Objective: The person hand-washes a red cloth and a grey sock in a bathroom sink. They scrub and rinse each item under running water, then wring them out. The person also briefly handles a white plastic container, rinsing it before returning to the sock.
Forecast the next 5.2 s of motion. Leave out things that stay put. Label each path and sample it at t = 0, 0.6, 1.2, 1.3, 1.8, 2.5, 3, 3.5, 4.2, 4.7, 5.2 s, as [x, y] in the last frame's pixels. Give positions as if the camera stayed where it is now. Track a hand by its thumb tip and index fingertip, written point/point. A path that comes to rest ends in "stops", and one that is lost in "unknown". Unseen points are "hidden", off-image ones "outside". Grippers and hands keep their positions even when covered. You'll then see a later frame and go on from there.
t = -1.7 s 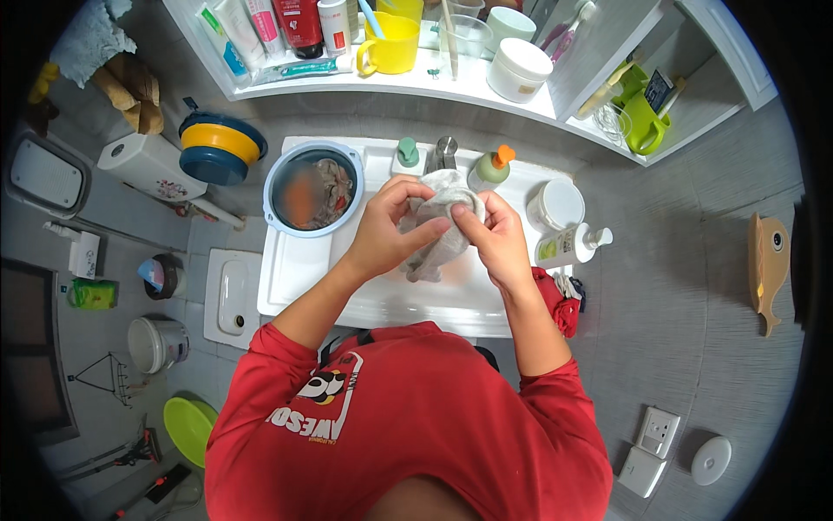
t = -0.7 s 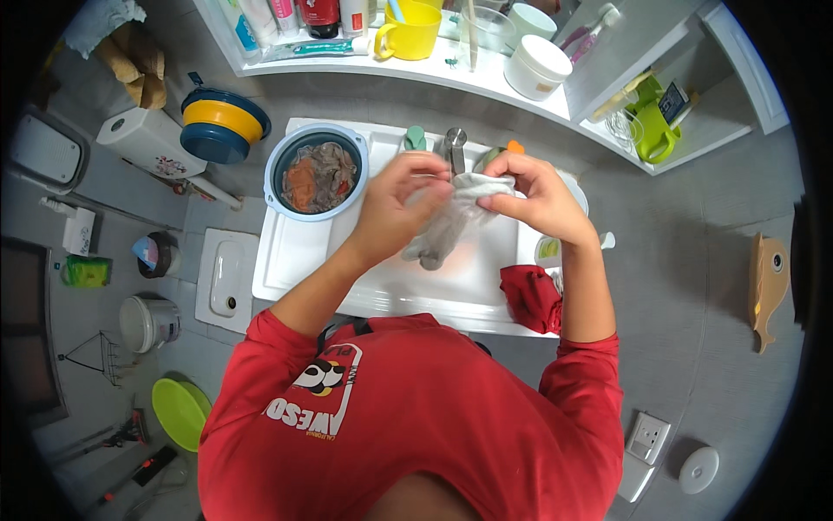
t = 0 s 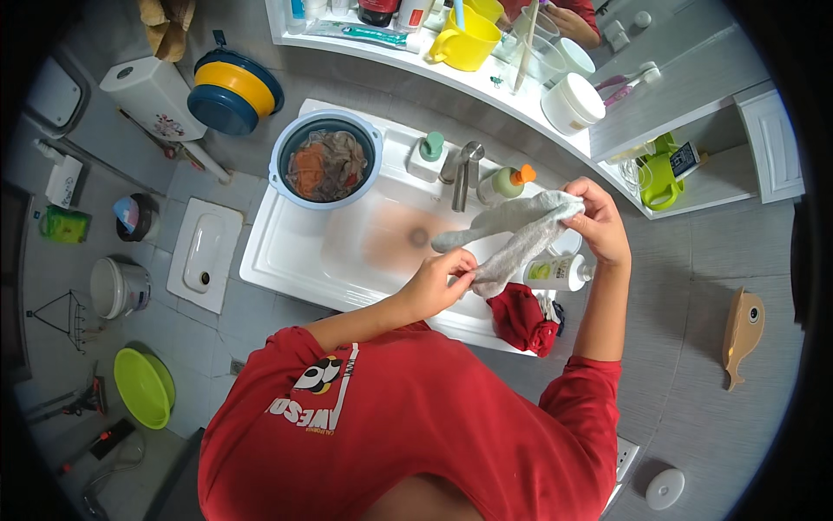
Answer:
grey sock: [518, 234] [501, 234] [469, 224] [471, 221] [492, 202] [518, 178] [507, 170] [499, 144] [487, 136] [463, 131] [484, 125]
white plastic jar: [569, 108] [569, 108] [569, 108] [569, 109] [566, 122] [573, 117] [579, 117] [591, 118] stops
clear plastic cup: [531, 65] [531, 65] [531, 65] [531, 65] [531, 65] [531, 65] [531, 65] [519, 53] [515, 60] [493, 51] [527, 52]
cream toothbrush with purple head: [527, 46] [527, 46] [527, 46] [527, 46] [527, 46] [527, 46] [527, 46] [494, 25] [504, 30] [478, 6] [523, 19]
pink and white toothbrush: [626, 87] [626, 87] [626, 87] [626, 87] hidden hidden hidden [533, 83] [551, 85] [587, 76] [621, 68]
left hand: [474, 277]/[475, 264] [451, 275]/[455, 251] [473, 209]/[481, 196] [484, 198]/[491, 194] [572, 147]/[551, 91] [568, 145]/[547, 94] [569, 144]/[548, 97] [540, 95]/[518, 90] [534, 82]/[498, 51] [511, 79]/[471, 46] [542, 76]/[506, 50]
right hand: [563, 218]/[564, 201] [539, 205]/[536, 197] [583, 115]/[615, 106] [568, 106]/[605, 102] [553, 107]/[585, 103] [540, 94]/[544, 89] [541, 94]/[539, 90] [543, 80]/[535, 78] [545, 47]/[545, 62] [525, 75]/[521, 73] [610, 62]/[616, 70]

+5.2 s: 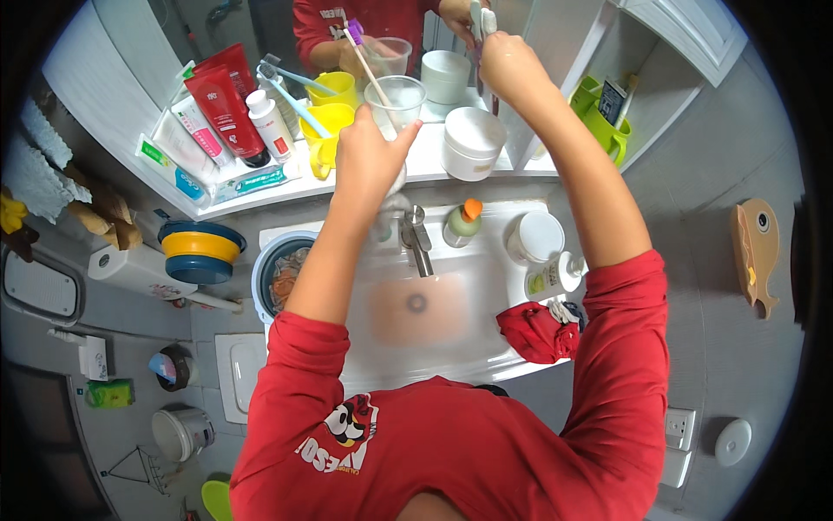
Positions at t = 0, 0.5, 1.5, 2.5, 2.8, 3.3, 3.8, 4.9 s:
grey sock: [391, 208] [380, 212] [387, 222] [451, 252] [451, 238] [451, 238] [447, 237] [449, 245]
white plastic jar: [471, 150] [471, 150] [471, 150] [475, 160] [476, 156] [466, 156] [458, 152] [452, 146]
round white jar lid: [475, 132] [475, 132] hidden [471, 132] [472, 129] [467, 137] [460, 134] [514, 102]
clear plastic cup: [394, 108] [390, 114] [390, 120] stops
cream toothbrush with purple head: [372, 78] [367, 87] [368, 96] [360, 101] stops
pink and white toothbrush: [491, 59] [505, 72] [511, 84] stops
left hand: [417, 127]/[375, 121] [411, 132]/[368, 118] [401, 151]/[360, 125] [493, 187]/[433, 139] [496, 182]/[440, 141] [493, 178]/[448, 145] [481, 171]/[436, 141] [463, 171]/[423, 130]
right hand: [481, 56]/[492, 59] [499, 71]/[502, 80] [416, 101]/[421, 107] [456, 158]/[465, 113] [463, 170]/[470, 132] [485, 177]/[443, 124] [480, 160]/[432, 120] [533, 115]/[508, 69]

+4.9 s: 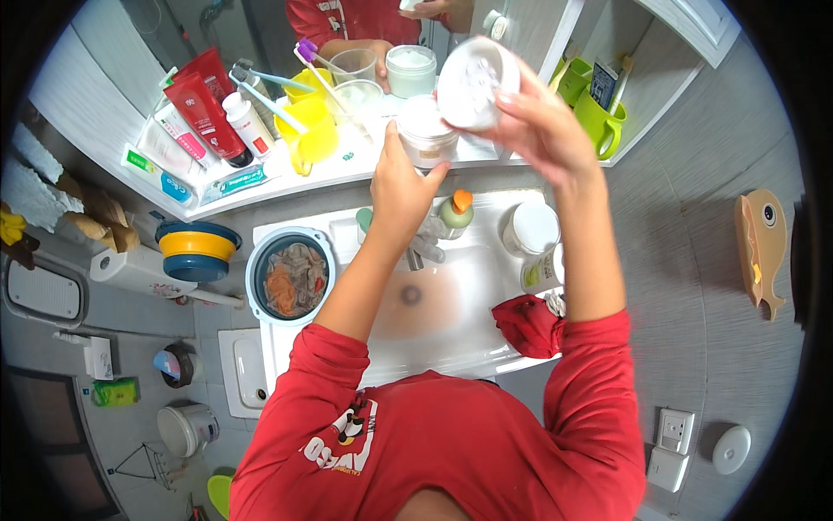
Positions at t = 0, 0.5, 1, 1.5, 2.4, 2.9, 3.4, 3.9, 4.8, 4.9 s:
grey sock: [428, 238] [426, 242] [405, 277] [401, 304] [383, 293] [396, 304] [427, 308] [408, 307] [419, 308] [419, 307]
round white jar lid: [476, 85] [501, 191] [481, 252] [435, 301] [482, 341] [491, 352] [482, 348] [467, 348] [429, 310] [429, 311]
left hand: [440, 162]/[396, 122] [435, 166]/[396, 131] [393, 248]/[398, 240] [389, 302]/[392, 292] [398, 302]/[401, 290] [432, 320]/[435, 315] [410, 297]/[423, 298] [389, 294]/[383, 293] [423, 317]/[429, 303] [423, 318]/[429, 303]
right hand: [498, 97]/[474, 52] [557, 191]/[487, 159] [521, 244]/[470, 228] [453, 303]/[439, 270] [502, 339]/[482, 325] [513, 353]/[495, 337] [504, 349]/[487, 331] [489, 346]/[471, 331] [439, 290]/[415, 295] [439, 289]/[415, 295]

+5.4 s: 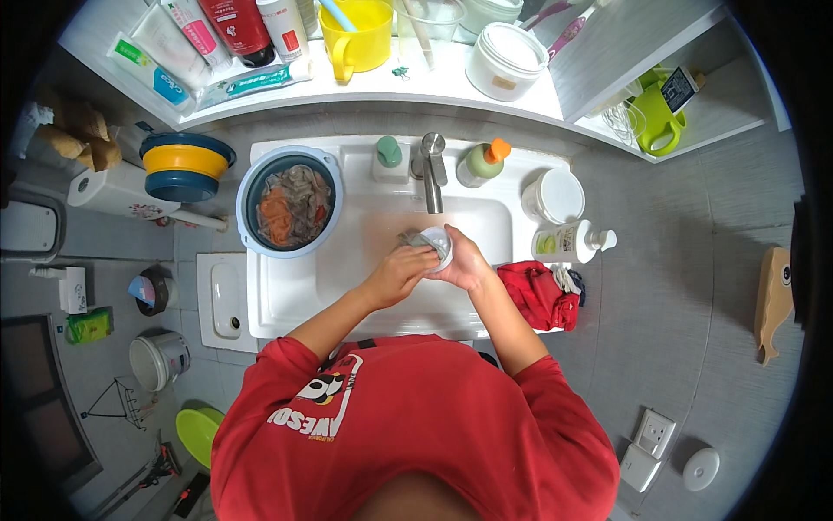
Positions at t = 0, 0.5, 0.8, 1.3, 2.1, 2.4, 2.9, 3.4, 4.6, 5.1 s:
grey sock: [424, 244] [424, 264] [418, 249] [418, 253] [408, 270] [417, 274] [413, 253] [411, 252] [411, 258] [396, 290]
round white jar lid: [435, 249] [427, 266] [432, 258] [432, 259] [417, 234] [416, 232] [461, 233] [453, 261] [383, 318] [425, 247]
left hand: [422, 272]/[436, 262] [418, 271]/[427, 259] [416, 275]/[426, 265] [419, 279]/[430, 273] [411, 258]/[421, 242] [415, 264]/[424, 240] [399, 255]/[408, 238] [401, 254]/[407, 240] [408, 238]/[423, 238] [407, 271]/[429, 239]
right hand: [448, 225]/[421, 234] [436, 240]/[413, 249] [444, 237]/[419, 241] [444, 236]/[422, 241] [410, 246]/[415, 217] [411, 239]/[415, 213] [486, 216]/[452, 214] [459, 253]/[449, 238] [384, 317]/[379, 309] [428, 249]/[427, 224]

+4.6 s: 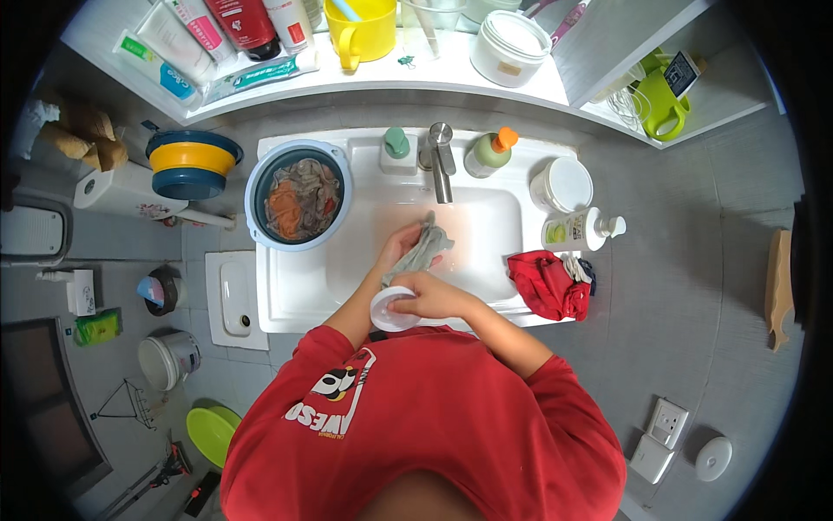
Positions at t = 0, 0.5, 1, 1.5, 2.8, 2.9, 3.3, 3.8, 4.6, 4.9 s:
grey sock: [422, 249] [407, 280] [411, 282] [427, 260] [417, 244] [417, 246] [441, 216] [436, 220] [431, 226] [441, 227]
round white jar lid: [394, 309] [436, 236] [429, 222] [454, 211] [496, 217] [497, 218] [464, 218] [457, 225] [449, 238] [455, 230]
left hand: [418, 229]/[433, 228] [418, 261]/[439, 229] [419, 265]/[437, 232] [424, 270]/[445, 228] [414, 234]/[426, 218] [419, 226]/[425, 214] [445, 218]/[441, 203] [440, 222]/[440, 207] [434, 224]/[428, 217] [439, 228]/[438, 219]
right hand: [395, 307]/[391, 299] [438, 238]/[437, 213] [426, 238]/[423, 216] [462, 204]/[449, 193] [531, 205]/[500, 184] [532, 205]/[500, 183] [496, 206]/[469, 186] [478, 210]/[454, 200] [460, 224]/[446, 210] [474, 216]/[451, 207]

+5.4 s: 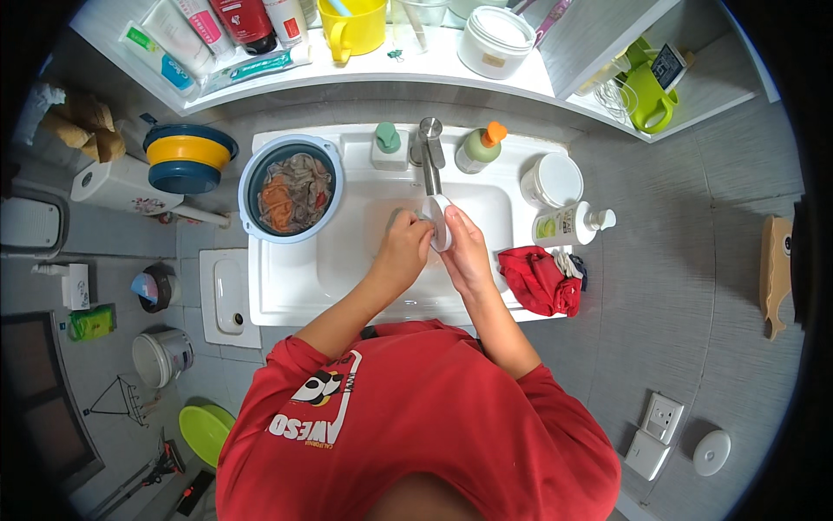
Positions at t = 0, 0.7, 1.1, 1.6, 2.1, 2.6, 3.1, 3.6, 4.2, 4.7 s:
grey sock: [401, 219] [412, 242] [413, 225] [412, 241] [400, 231] [416, 198] [420, 211] [410, 224] [419, 223] [409, 221]
round white jar lid: [439, 223] [468, 210] [461, 209] [417, 204] [467, 204] [451, 213] [440, 226] [433, 224] [427, 229] [435, 217]
left hand: [428, 233]/[430, 225] [404, 216]/[414, 210] [407, 225]/[412, 206] [414, 234]/[422, 216] [393, 220]/[403, 207] [424, 230]/[431, 200] [426, 243]/[447, 230] [400, 231]/[415, 211] [403, 241]/[417, 219] [398, 225]/[403, 202]
right hand: [452, 209]/[436, 199] [497, 195]/[466, 180] [471, 204]/[458, 180] [424, 206]/[418, 183] [508, 184]/[468, 162] [478, 191]/[439, 172] [466, 201]/[428, 191] [458, 202]/[428, 194] [448, 203]/[422, 195] [463, 192]/[429, 183]

